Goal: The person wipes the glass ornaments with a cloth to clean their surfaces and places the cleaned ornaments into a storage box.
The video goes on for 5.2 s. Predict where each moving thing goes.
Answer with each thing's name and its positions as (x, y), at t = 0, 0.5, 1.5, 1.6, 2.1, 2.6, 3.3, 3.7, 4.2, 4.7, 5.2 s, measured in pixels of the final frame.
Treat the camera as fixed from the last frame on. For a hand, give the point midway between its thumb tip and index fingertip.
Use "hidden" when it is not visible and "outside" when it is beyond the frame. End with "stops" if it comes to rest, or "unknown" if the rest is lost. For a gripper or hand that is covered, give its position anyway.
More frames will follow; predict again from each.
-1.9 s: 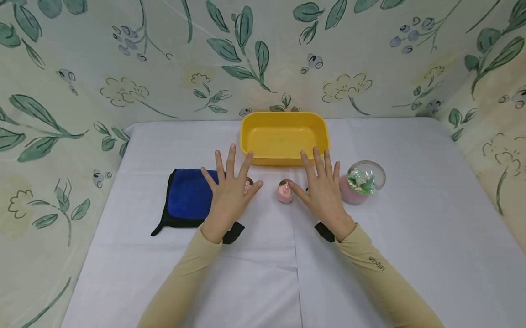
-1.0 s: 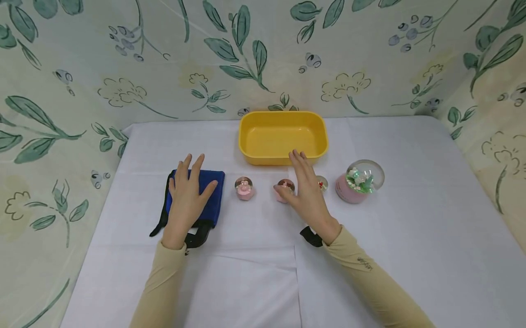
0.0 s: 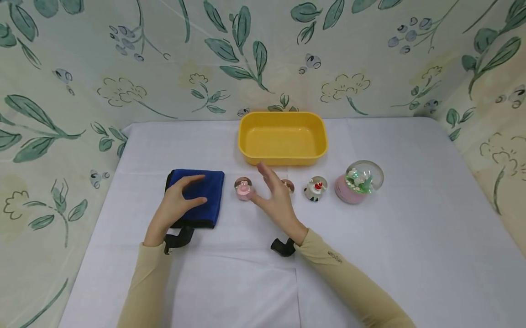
blue cloth with black trim: (194, 198) (194, 198) (196, 198) (196, 197) (198, 200) (210, 189) (240, 181) (247, 181) (255, 181) (260, 193) (265, 188)
small pink snow globe: (243, 188) (243, 188) (242, 190) (243, 190) (241, 192) (250, 183) (280, 172) (278, 174) (278, 175) (278, 184) (283, 183)
left hand: (208, 188) (210, 194) (212, 200) (213, 200) (210, 199) (211, 184) (237, 172) (242, 173) (250, 172) (268, 179) (278, 183)
right hand: (258, 178) (252, 186) (248, 193) (248, 194) (247, 195) (256, 186) (287, 176) (290, 175) (290, 177) (288, 183) (294, 184)

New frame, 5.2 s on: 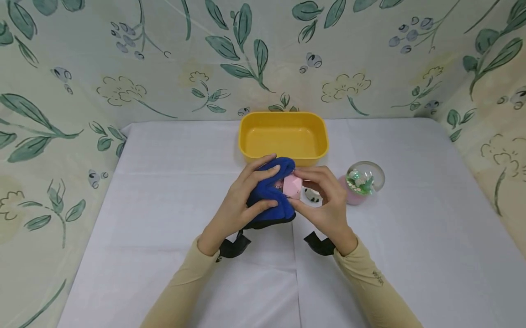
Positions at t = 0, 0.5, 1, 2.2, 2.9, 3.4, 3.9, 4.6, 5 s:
left hand: (281, 186) (283, 188) (273, 181) (269, 180) (275, 186) (270, 185) (271, 187) (267, 185) (274, 190)

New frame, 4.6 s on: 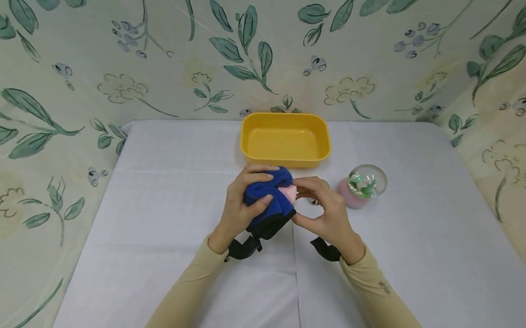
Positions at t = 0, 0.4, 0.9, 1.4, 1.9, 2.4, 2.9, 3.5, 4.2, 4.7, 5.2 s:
small pink snow globe: (286, 193) (292, 194) (284, 190) (288, 194) (287, 193) (290, 197) (288, 191) (289, 196) (292, 193) (292, 194) (298, 187)
left hand: (276, 188) (283, 193) (272, 185) (277, 191) (276, 190) (279, 193) (277, 189) (277, 190) (276, 190) (269, 185) (266, 181)
right hand: (296, 197) (299, 195) (296, 195) (299, 196) (298, 191) (299, 201) (297, 191) (295, 201) (300, 195) (303, 192) (311, 191)

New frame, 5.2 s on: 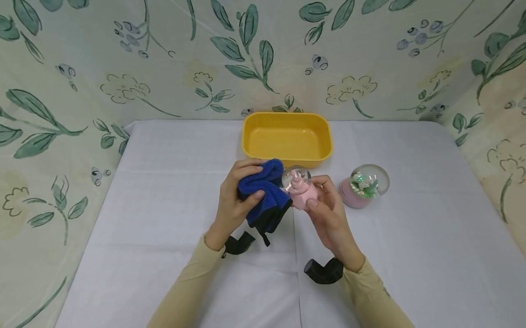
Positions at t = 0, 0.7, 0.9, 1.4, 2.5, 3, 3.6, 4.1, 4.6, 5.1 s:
blue cloth with black trim: (265, 194) (267, 194) (268, 194) (268, 196) (278, 202) (277, 202) (275, 199) (275, 203) (273, 200) (277, 202)
left hand: (266, 180) (269, 179) (270, 179) (273, 179) (287, 194) (284, 192) (281, 188) (282, 190) (277, 185) (283, 190)
right hand: (312, 191) (309, 185) (308, 186) (302, 189) (300, 192) (303, 198) (300, 190) (301, 198) (300, 191) (303, 191)

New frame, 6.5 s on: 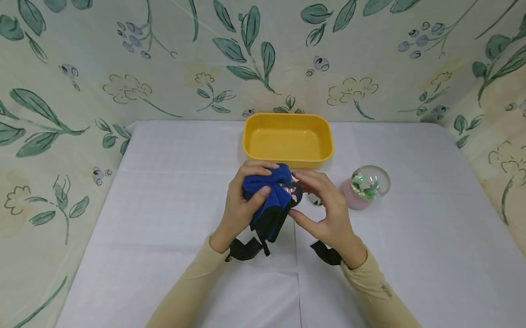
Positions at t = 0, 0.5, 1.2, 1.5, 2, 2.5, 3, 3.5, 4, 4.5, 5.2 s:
blue cloth with black trim: (269, 200) (275, 203) (270, 203) (276, 206) (269, 202) (276, 208) (286, 207) (282, 202) (273, 198) (264, 196) (260, 196)
small pink snow globe: (291, 191) (296, 196) (293, 197) (297, 199) (295, 199) (300, 200) (305, 198) (301, 193) (301, 188) (299, 183) (293, 157)
left hand: (273, 181) (281, 189) (275, 185) (282, 192) (273, 181) (282, 186) (292, 196) (288, 191) (279, 186) (270, 181) (265, 181)
right hand: (299, 194) (303, 196) (297, 199) (302, 200) (299, 194) (304, 205) (309, 197) (302, 186) (306, 182) (306, 175) (299, 149)

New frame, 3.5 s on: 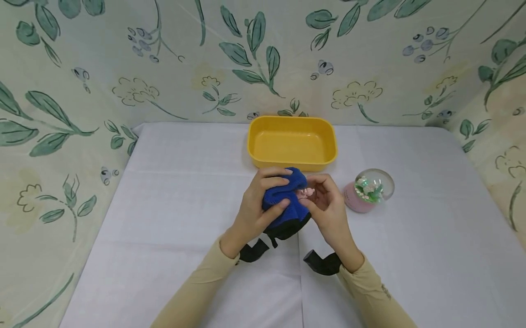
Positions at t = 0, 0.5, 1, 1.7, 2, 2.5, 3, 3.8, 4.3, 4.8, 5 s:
blue cloth with black trim: (285, 202) (277, 199) (268, 196) (264, 196) (263, 196) (264, 197) (264, 197) (263, 199) stops
small pink snow globe: (305, 194) (305, 189) (303, 184) (297, 159) (292, 152) (284, 136) (277, 125) (269, 124) (265, 126) (267, 130) (267, 132)
left hand: (292, 192) (283, 187) (274, 182) (269, 181) (269, 181) (269, 181) (270, 181) (269, 182) (269, 183) stops
right hand: (305, 187) (309, 184) (310, 177) (303, 151) (298, 144) (289, 126) (280, 116) (272, 115) (269, 117) (269, 121) (269, 123)

